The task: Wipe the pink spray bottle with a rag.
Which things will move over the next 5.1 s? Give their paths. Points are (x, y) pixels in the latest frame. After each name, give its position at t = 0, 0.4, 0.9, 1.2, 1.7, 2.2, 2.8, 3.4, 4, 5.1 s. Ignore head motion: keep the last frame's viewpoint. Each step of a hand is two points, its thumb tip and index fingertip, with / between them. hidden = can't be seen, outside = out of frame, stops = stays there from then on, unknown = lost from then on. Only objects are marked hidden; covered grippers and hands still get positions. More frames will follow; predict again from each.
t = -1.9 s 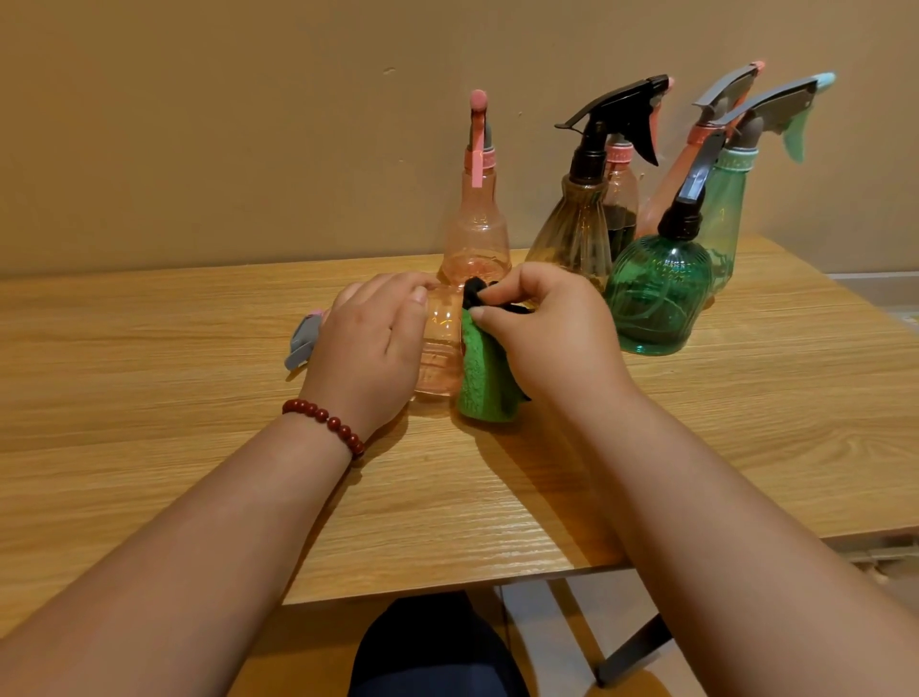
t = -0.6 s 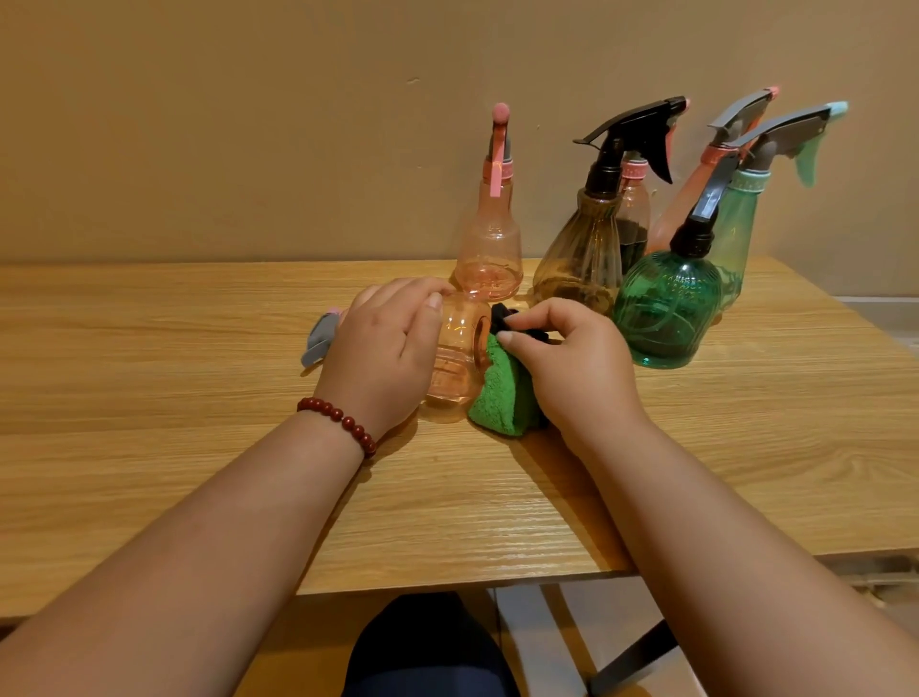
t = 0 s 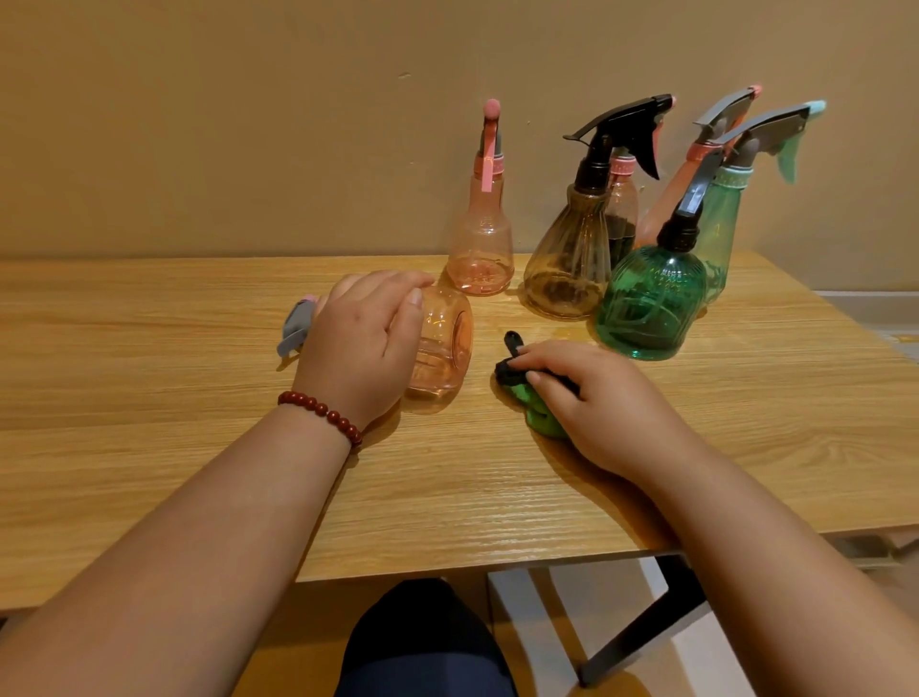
round pink spray bottle: (427, 339) (430, 337) (453, 250) (396, 261) (378, 263) (429, 278) (484, 283) (528, 275) (534, 268) (531, 266)
long-necked pink spray bottle: (482, 230) (482, 230) (482, 230) (482, 230) (482, 230) (482, 230) (482, 230) (482, 230) (482, 230) (456, 233)
green rag with black trim: (531, 395) (493, 370) (493, 370) (493, 370) (489, 355) (525, 360) (537, 395) stops
left hand: (408, 286)/(429, 277) (409, 288)/(439, 271) (438, 272)/(420, 261) (430, 263)/(405, 252) (416, 293)/(340, 223) (441, 304)/(407, 251) (443, 309)/(438, 253) (443, 312)/(453, 282) (465, 271)/(432, 220) (468, 279)/(447, 240)
right hand: (526, 375)/(502, 357) (423, 404)/(448, 258) (444, 347)/(509, 251) (414, 369)/(459, 253) (456, 355)/(465, 324) (480, 370)/(504, 307) (465, 361)/(528, 253) (503, 319)/(579, 246) (518, 313)/(571, 253) (517, 313)/(570, 252)

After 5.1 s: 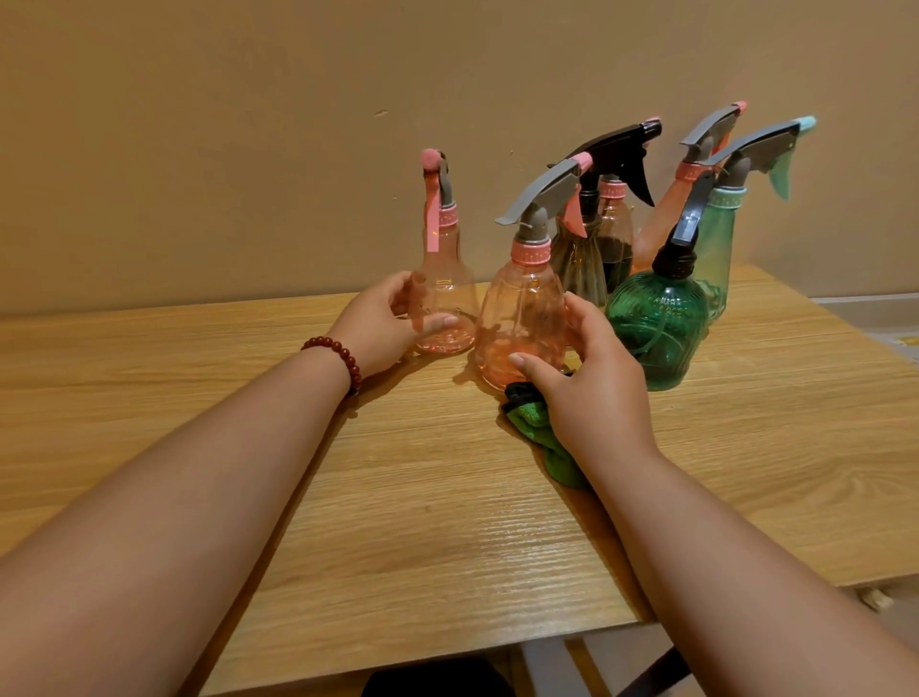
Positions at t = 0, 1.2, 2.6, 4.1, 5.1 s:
long-necked pink spray bottle: (441, 283) (428, 342) (379, 297) (382, 292) (391, 276)
green rag with black trim: (540, 433) (534, 420) (412, 325) (422, 332) (441, 323)
left hand: (459, 318)/(435, 276) (457, 390)/(431, 313) (405, 310)/(407, 276) (392, 305)/(395, 261) (391, 282)/(388, 251)
right hand: (513, 353)/(564, 285) (508, 421)/(524, 381) (427, 316)/(427, 241) (431, 311)/(438, 231) (456, 290)/(447, 234)

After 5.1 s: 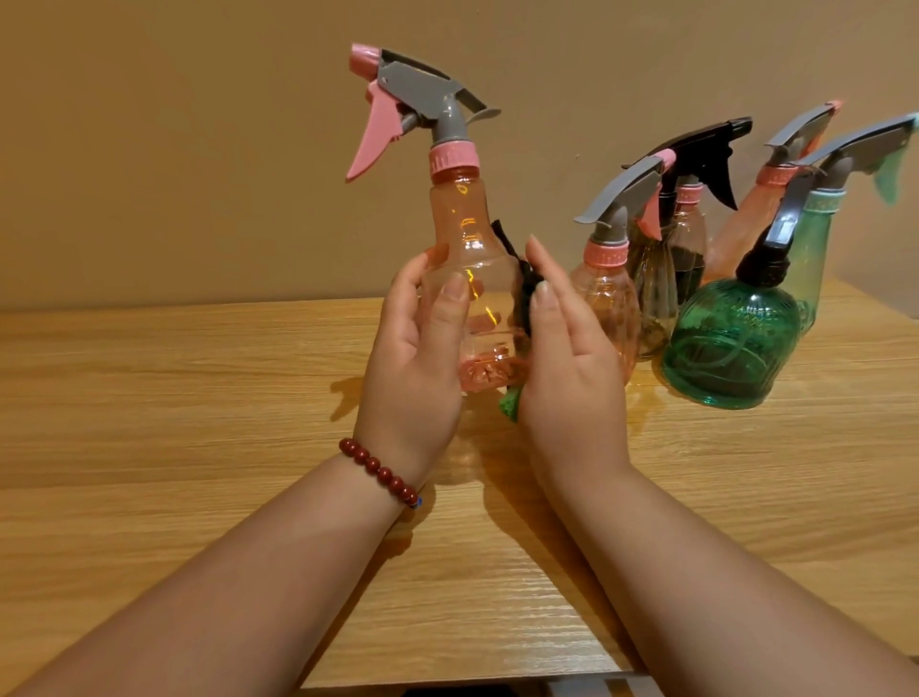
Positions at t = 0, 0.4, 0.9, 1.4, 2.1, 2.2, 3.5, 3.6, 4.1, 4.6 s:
long-necked pink spray bottle: (471, 266) (468, 261) (467, 263) (510, 313) (475, 292) (469, 287) (483, 290) (502, 299) (459, 289) (427, 308)
green rag with black trim: (523, 316) (529, 315) (520, 313) (594, 289) (524, 321) (524, 318) (519, 290) (546, 263) (508, 300) (556, 212)
left hand: (464, 276)/(458, 247) (456, 264)/(456, 245) (484, 282)/(463, 240) (521, 352)/(512, 259) (470, 320)/(470, 249) (465, 312)/(460, 249) (474, 311)/(472, 242) (490, 324)/(494, 252) (446, 311)/(443, 239) (417, 339)/(427, 264)
right hand: (530, 287)/(523, 229) (544, 287)/(532, 230) (523, 295)/(545, 226) (562, 266)/(589, 232) (510, 306)/(519, 253) (508, 307)/(512, 257) (522, 289)/(541, 218) (552, 261)/(570, 200) (522, 291)/(526, 220) (563, 159)/(564, 107)

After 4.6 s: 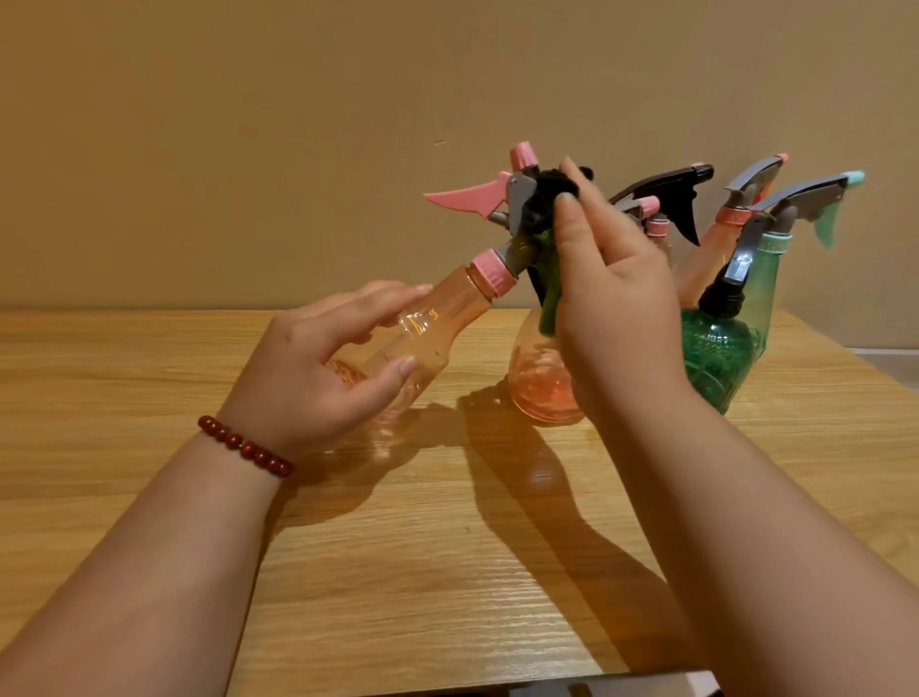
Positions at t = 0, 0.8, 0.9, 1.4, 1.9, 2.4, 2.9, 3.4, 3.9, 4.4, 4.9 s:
long-necked pink spray bottle: (424, 328) (424, 321) (427, 325) (428, 325) (425, 324) (393, 276) (415, 280) (431, 288) (412, 296) (423, 310) (418, 317)
green rag with black trim: (547, 244) (555, 192) (566, 188) (563, 188) (560, 220) (514, 268) (451, 297) (469, 313) (557, 239) (566, 174) (514, 178)
left hand: (413, 357)/(424, 286) (431, 365)/(422, 277) (430, 366)/(425, 278) (432, 370)/(427, 283) (433, 364)/(425, 280) (394, 297)/(372, 231) (408, 302)/(410, 262) (440, 313)/(421, 250) (419, 323)/(400, 246) (432, 344)/(416, 265) (428, 344)/(415, 265)
right hand: (556, 199)/(557, 151) (498, 178)/(522, 177) (517, 157)/(528, 193) (502, 154)/(517, 188) (562, 159)/(516, 196) (540, 209)/(502, 272) (436, 301)/(457, 241) (470, 289)/(466, 255) (630, 167)/(600, 201) (618, 105)/(556, 133) (475, 155)/(474, 173)

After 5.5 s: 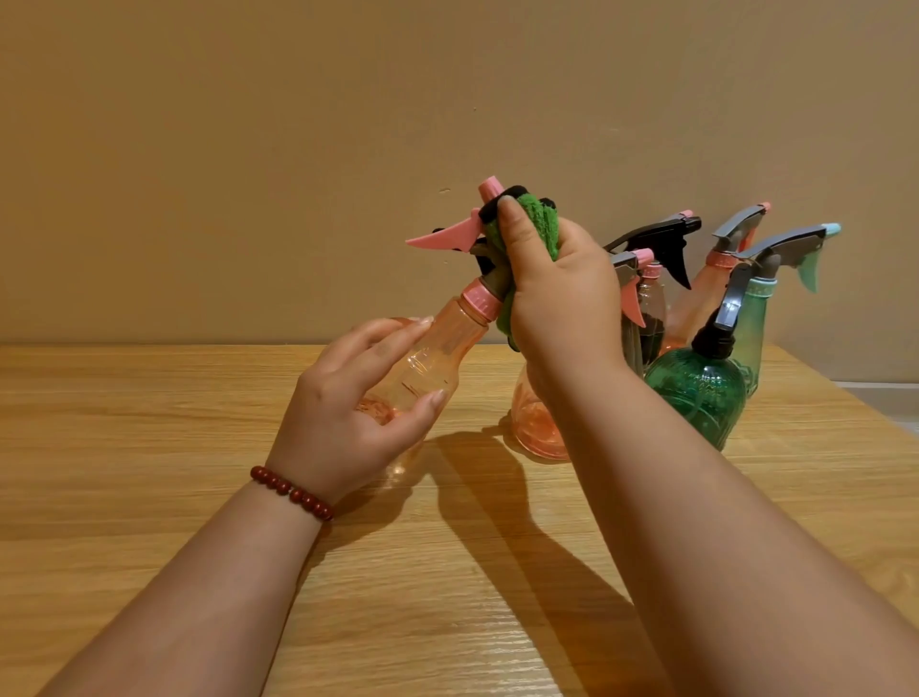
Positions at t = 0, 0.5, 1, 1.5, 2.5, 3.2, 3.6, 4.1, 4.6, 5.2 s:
long-necked pink spray bottle: (428, 365) (405, 323) (399, 323) (413, 329) (409, 358) (411, 432) (413, 440) (434, 445) (436, 440) (431, 454)
green rag with black trim: (528, 234) (514, 280) (422, 363) (449, 364) (452, 410) (479, 419) (496, 412) (486, 394) (462, 429) (473, 469)
left hand: (438, 390)/(429, 319) (408, 344)/(385, 291) (390, 330)/(398, 312) (425, 330)/(414, 308) (406, 350)/(430, 321) (402, 387)/(421, 353) (406, 377)/(430, 379) (420, 388)/(434, 367) (422, 385)/(437, 395) (421, 387)/(436, 396)
right hand: (502, 196)/(485, 236) (537, 233)/(495, 246) (420, 359)/(428, 304) (437, 353)/(440, 301) (473, 349)/(439, 337) (488, 391)/(474, 363) (495, 391)/(484, 363) (480, 389)/(477, 360) (462, 399)/(467, 349) (463, 409)/(468, 401)

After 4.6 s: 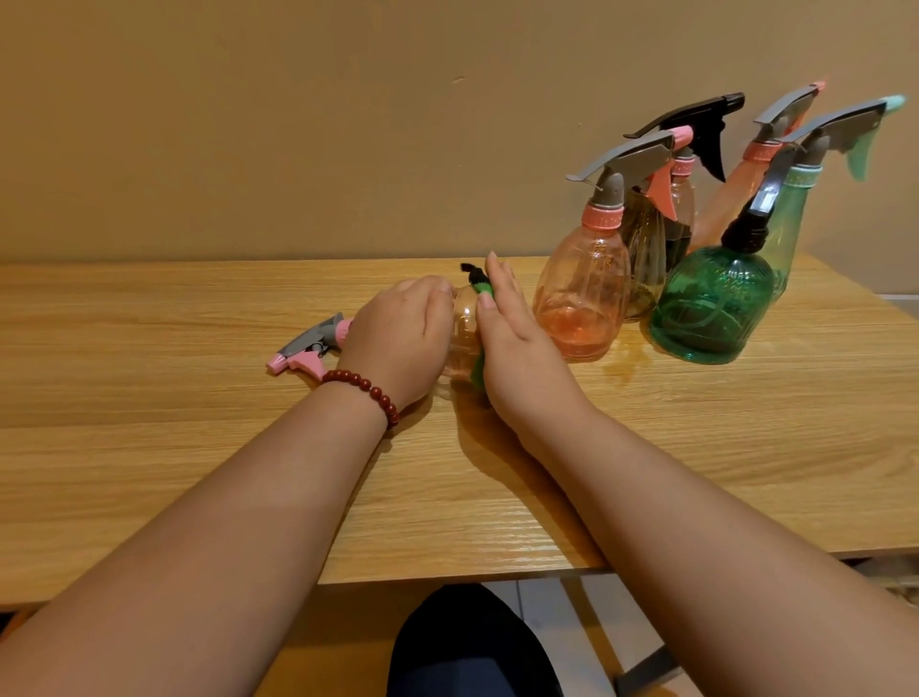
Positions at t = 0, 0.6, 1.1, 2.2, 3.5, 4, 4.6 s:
green rag with black trim: (480, 323) (491, 358) (484, 352) (486, 361) (495, 410) (503, 430) (500, 389)
left hand: (439, 280)/(454, 296) (438, 282)/(453, 298) (426, 294)/(445, 299) stops
right hand: (480, 291)/(484, 244) (480, 301)/(486, 292) (476, 287)/(479, 286) (495, 292)/(497, 301) (473, 345)/(484, 348) (480, 375)/(484, 376) (496, 330)/(493, 330)

